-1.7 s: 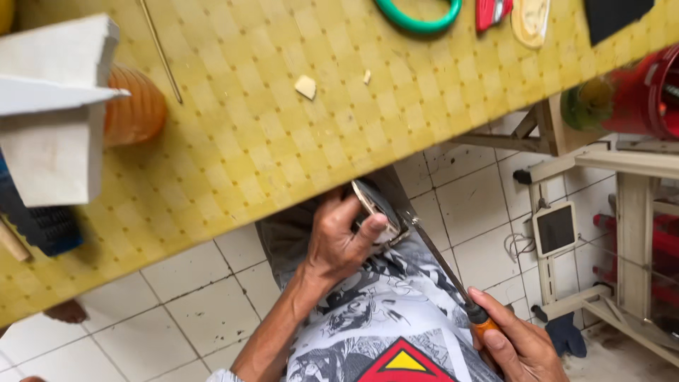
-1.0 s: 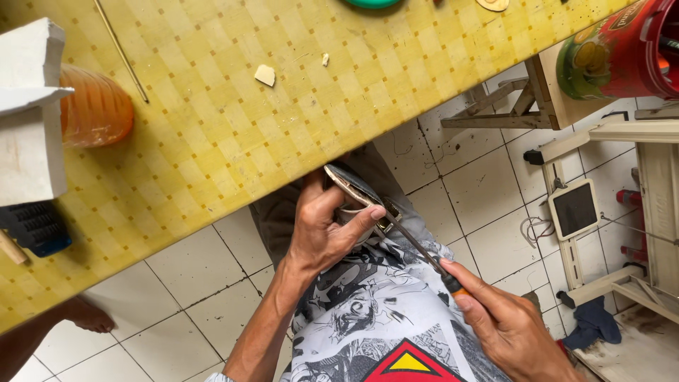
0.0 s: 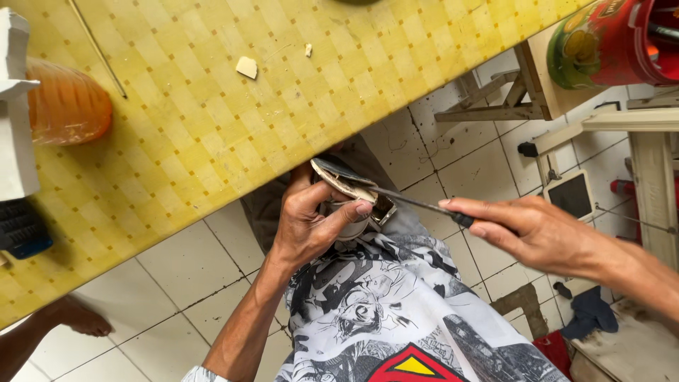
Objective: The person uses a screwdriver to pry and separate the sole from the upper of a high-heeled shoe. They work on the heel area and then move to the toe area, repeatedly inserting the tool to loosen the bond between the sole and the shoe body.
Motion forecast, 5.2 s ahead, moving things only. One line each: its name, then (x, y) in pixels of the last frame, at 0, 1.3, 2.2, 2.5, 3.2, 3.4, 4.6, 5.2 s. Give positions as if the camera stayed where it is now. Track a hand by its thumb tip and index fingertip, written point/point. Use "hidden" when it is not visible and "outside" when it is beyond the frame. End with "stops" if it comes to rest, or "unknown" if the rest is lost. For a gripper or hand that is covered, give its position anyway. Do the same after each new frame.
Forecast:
white high-heeled shoe with dark sole: (349, 191) (345, 197) (345, 205) (343, 204) (337, 199) (333, 197) (337, 199) (341, 201)
orange-handled screwdriver: (443, 211) (437, 220) (426, 277) (424, 269) (430, 277) (427, 274) (447, 228) (430, 272)
left hand: (370, 206)/(359, 206) (350, 196)/(328, 170) (350, 202)/(306, 172) (346, 199)/(309, 182) (344, 196)/(293, 157) (344, 199)/(295, 158) (352, 206)/(292, 155) (352, 203)/(299, 161)
right hand: (475, 233)/(444, 203) (469, 241)/(436, 212) (446, 316)/(436, 269) (446, 310)/(436, 264) (459, 322)/(443, 272) (452, 319)/(437, 273) (483, 252)/(448, 220) (455, 315)/(436, 265)

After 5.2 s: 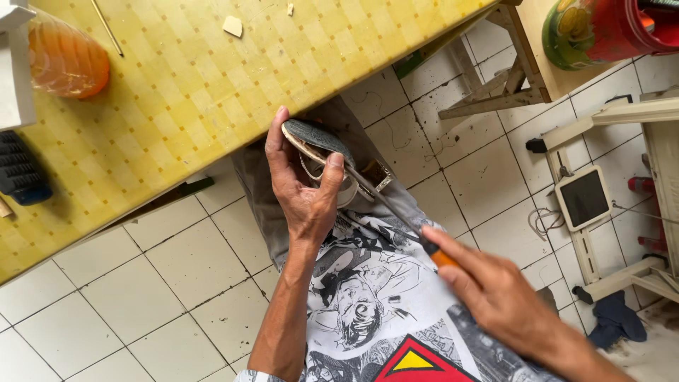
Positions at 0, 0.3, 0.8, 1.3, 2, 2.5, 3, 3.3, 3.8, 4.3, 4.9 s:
orange-handled screwdriver: (419, 235) (421, 252) (421, 253) (423, 249) (412, 241) (418, 216) (430, 190) (424, 214) (419, 242) (408, 243) (424, 205)
left hand: (335, 156)/(282, 116) (337, 155)/(282, 115) (337, 155)/(282, 115) (339, 153)/(283, 114) (339, 159)/(286, 116) (347, 162)/(283, 111) (341, 163)/(280, 109) (344, 158)/(285, 112) (346, 154)/(284, 111) (343, 159)/(285, 114) (348, 163)/(286, 109)
right hand: (444, 274)/(427, 229) (444, 288)/(429, 245) (447, 291)/(432, 249) (445, 284)/(432, 244) (433, 274)/(419, 234) (442, 249)/(424, 210) (463, 208)/(431, 185) (452, 242)/(426, 204) (438, 276)/(425, 235) (426, 275)/(412, 233) (449, 232)/(424, 198)

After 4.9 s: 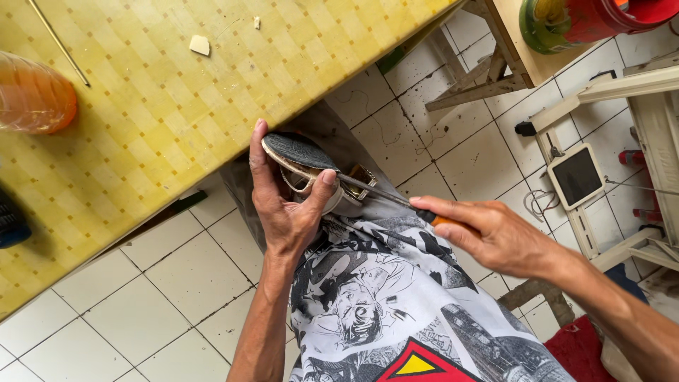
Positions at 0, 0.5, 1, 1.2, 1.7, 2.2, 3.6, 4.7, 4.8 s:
orange-handled screwdriver: (412, 207) (417, 189) (407, 239) (408, 243) (411, 240) (409, 240) (412, 185) (404, 240) (406, 240)
right hand: (439, 232)/(412, 199) (449, 201)/(415, 184) (431, 271)/(414, 231) (428, 274)/(413, 236) (431, 271)/(416, 231) (435, 262)/(411, 231) (439, 198)/(408, 182) (421, 268)/(406, 229) (420, 268)/(409, 228)

